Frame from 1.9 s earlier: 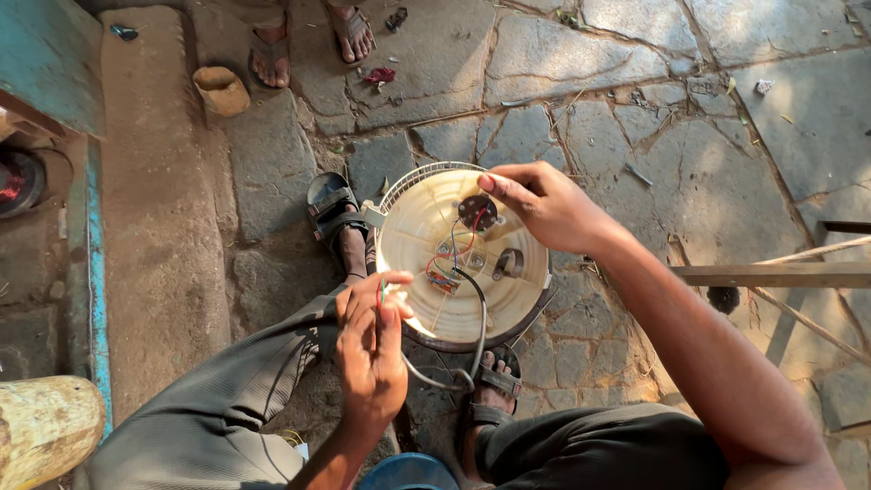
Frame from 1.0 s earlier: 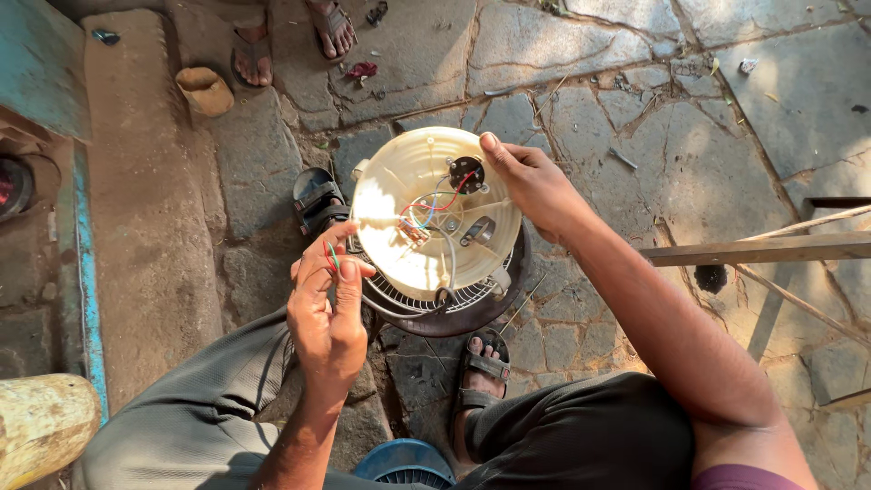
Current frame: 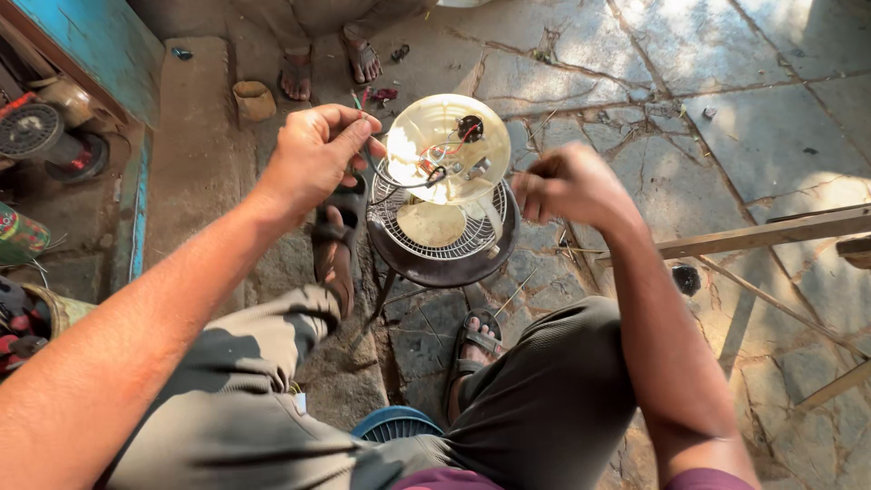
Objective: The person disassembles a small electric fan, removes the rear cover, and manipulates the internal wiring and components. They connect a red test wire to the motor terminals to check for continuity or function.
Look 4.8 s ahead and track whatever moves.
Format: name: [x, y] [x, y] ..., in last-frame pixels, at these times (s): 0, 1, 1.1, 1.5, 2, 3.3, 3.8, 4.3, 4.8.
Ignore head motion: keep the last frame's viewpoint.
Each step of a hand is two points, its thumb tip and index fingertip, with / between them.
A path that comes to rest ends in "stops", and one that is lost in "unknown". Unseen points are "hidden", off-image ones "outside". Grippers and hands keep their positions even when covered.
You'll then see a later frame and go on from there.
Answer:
left hand: [368, 124]/[377, 132] [391, 151]/[400, 158] [390, 153]/[398, 155] [400, 124]/[402, 117] [421, 108]/[429, 101] [417, 125]/[425, 110] [429, 130]/[428, 118] [436, 117]/[437, 109] [443, 118]/[450, 110]
right hand: [510, 184]/[511, 196] [422, 341]/[427, 329] [429, 348]/[441, 339] [488, 379]/[484, 340] [535, 119]/[533, 108] [500, 115]/[503, 98] [499, 119]/[503, 103] [474, 123]/[476, 104] [463, 128]/[464, 108]

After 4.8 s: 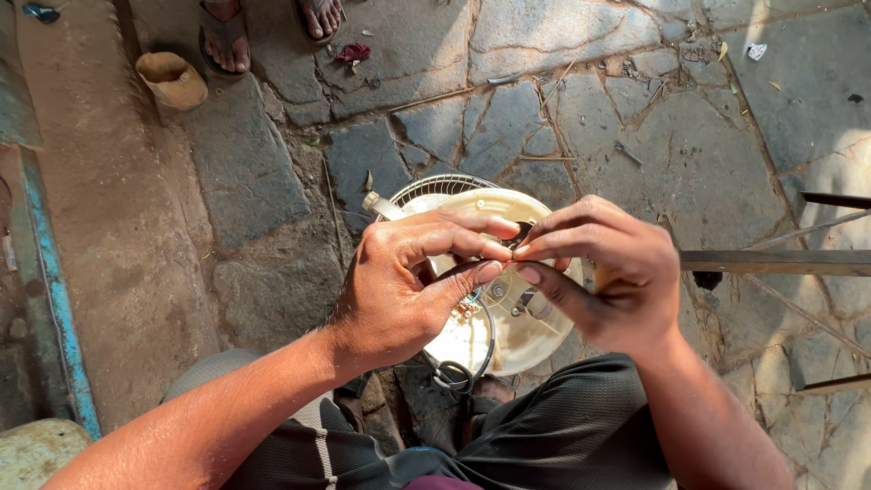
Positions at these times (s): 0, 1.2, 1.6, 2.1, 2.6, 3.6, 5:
grey power cord with red and green wire ends: [450, 376] [428, 353] [430, 353] [432, 355] [436, 360] [427, 358] [423, 358]
left hand: [497, 272]/[506, 255] [457, 226]/[469, 218] [449, 232]/[463, 206] [452, 245]/[469, 231] [448, 252]/[467, 232] [432, 251]/[452, 233] [441, 256]/[462, 238]
right hand: [523, 270]/[528, 248] [556, 245]/[560, 227] [563, 237]/[571, 218] [581, 220]/[594, 210] [530, 244]/[528, 220] [533, 240]/[512, 224] [589, 172]/[595, 140]

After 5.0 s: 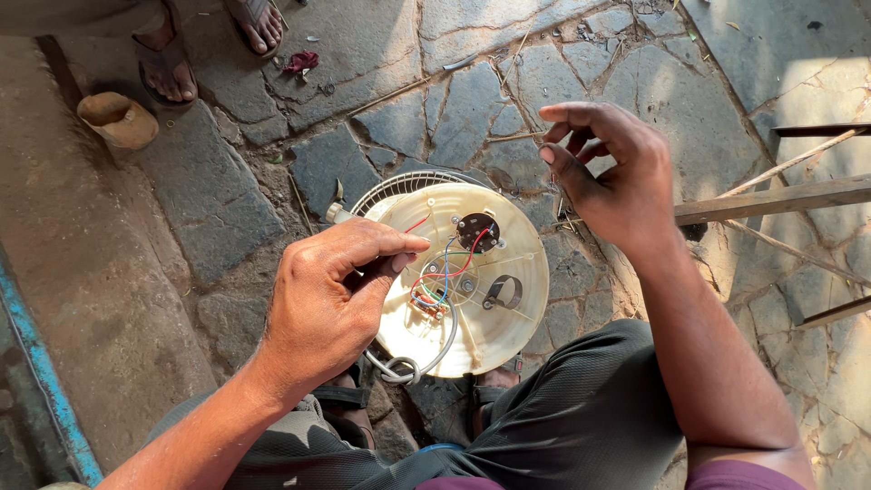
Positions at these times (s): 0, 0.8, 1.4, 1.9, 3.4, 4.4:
left hand: [402, 263]/[420, 241] [399, 257]/[422, 229] [391, 259]/[419, 223] [391, 262]/[419, 250] [384, 268]/[419, 253] [387, 267]/[420, 254]
right hand: [545, 149]/[545, 115] [506, 241]/[492, 223] [508, 240]/[501, 220] [509, 239]/[505, 226] [505, 247]/[501, 225] [508, 243]/[502, 217]

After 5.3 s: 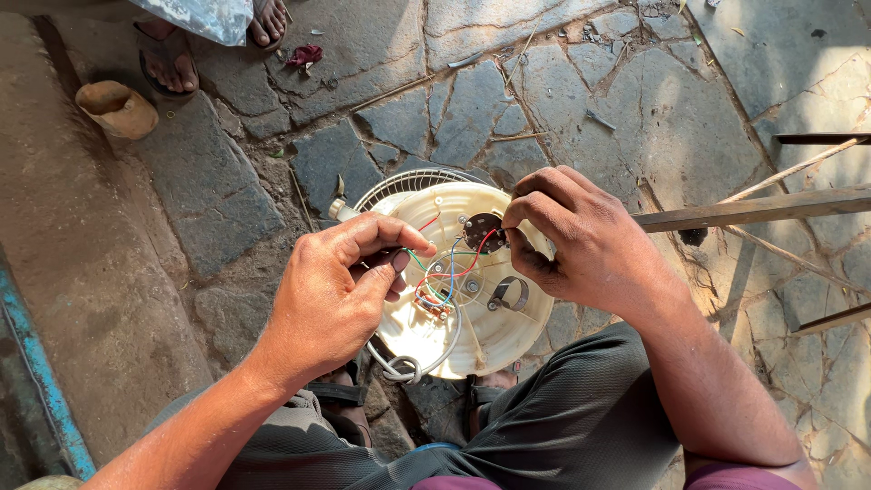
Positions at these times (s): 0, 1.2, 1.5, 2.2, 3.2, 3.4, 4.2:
grey power cord with red and green wire ends: [400, 370] [399, 373] [403, 373] [401, 368] [407, 318] [406, 318] [400, 362]
left hand: [390, 266]/[424, 251] [403, 261]/[420, 249] [403, 261]/[422, 249] [397, 251]/[409, 239] [356, 233]/[364, 217] [361, 233]/[368, 215] [405, 250]/[415, 238]
right hand: [513, 245]/[510, 220] [512, 245]/[504, 219] [511, 244]/[505, 221] [510, 247]/[504, 226] [485, 256]/[490, 228] [483, 254]/[490, 229] [505, 252]/[506, 223]

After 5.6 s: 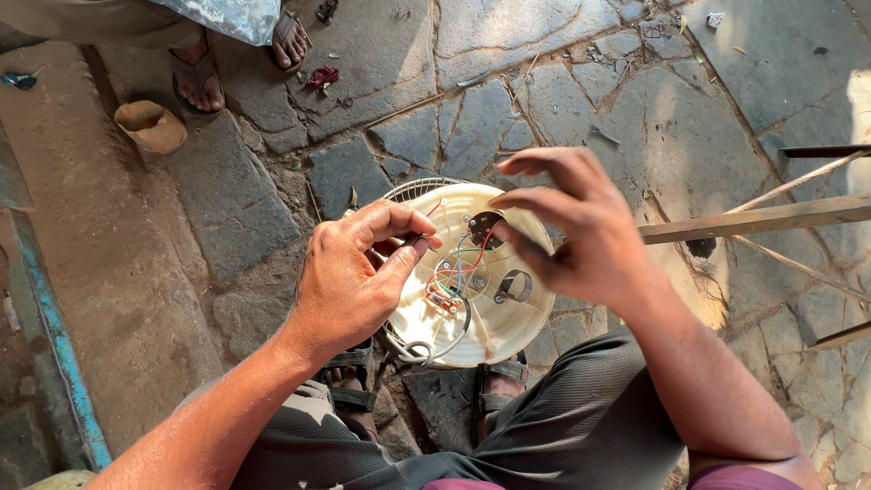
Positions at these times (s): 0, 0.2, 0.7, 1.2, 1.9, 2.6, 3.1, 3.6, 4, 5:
small cream electric fan: [470, 275] [466, 277] [470, 276] [470, 272] [472, 274] [470, 274] [470, 269] [445, 249] stops
grey power cord with red and green wire ends: [415, 353] [419, 353] [424, 354] [430, 354] [428, 354] [430, 354] [431, 341] hidden hidden hidden
left hand: [415, 248]/[428, 233] [418, 245]/[429, 232] [423, 247]/[432, 232] [424, 246]/[435, 233] [417, 246]/[431, 233] [417, 247]/[430, 233] [422, 237]/[427, 216] [372, 197]/[327, 143] outside outside
right hand: [509, 228]/[503, 199] [484, 252]/[464, 224] [485, 246]/[466, 225] [482, 240]/[470, 223] [465, 243]/[484, 219] [474, 235]/[477, 218] [485, 214]/[482, 196] [315, 320]/[302, 292] [317, 376]/[304, 359] [490, 438]/[482, 414]

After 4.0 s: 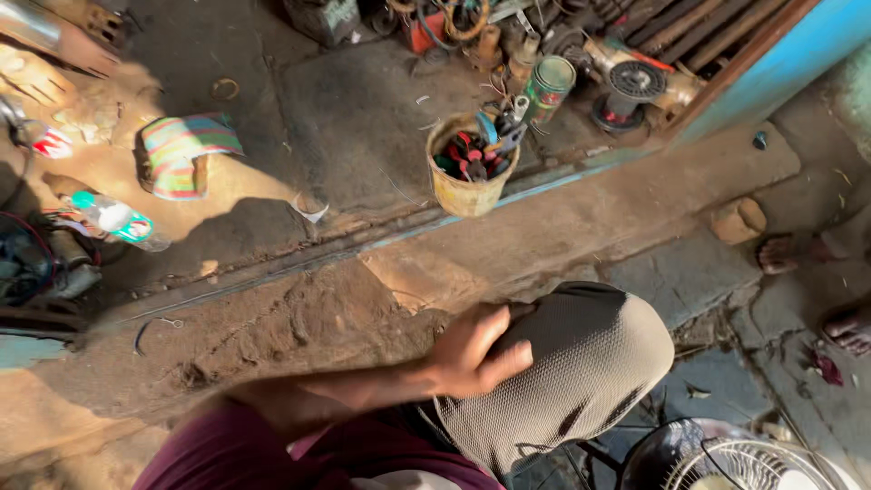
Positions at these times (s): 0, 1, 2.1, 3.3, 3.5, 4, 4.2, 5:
left hand: [543, 346]/[539, 294] [529, 478]/[529, 466] unknown
right hand: [586, 392]/[599, 380] outside outside unknown

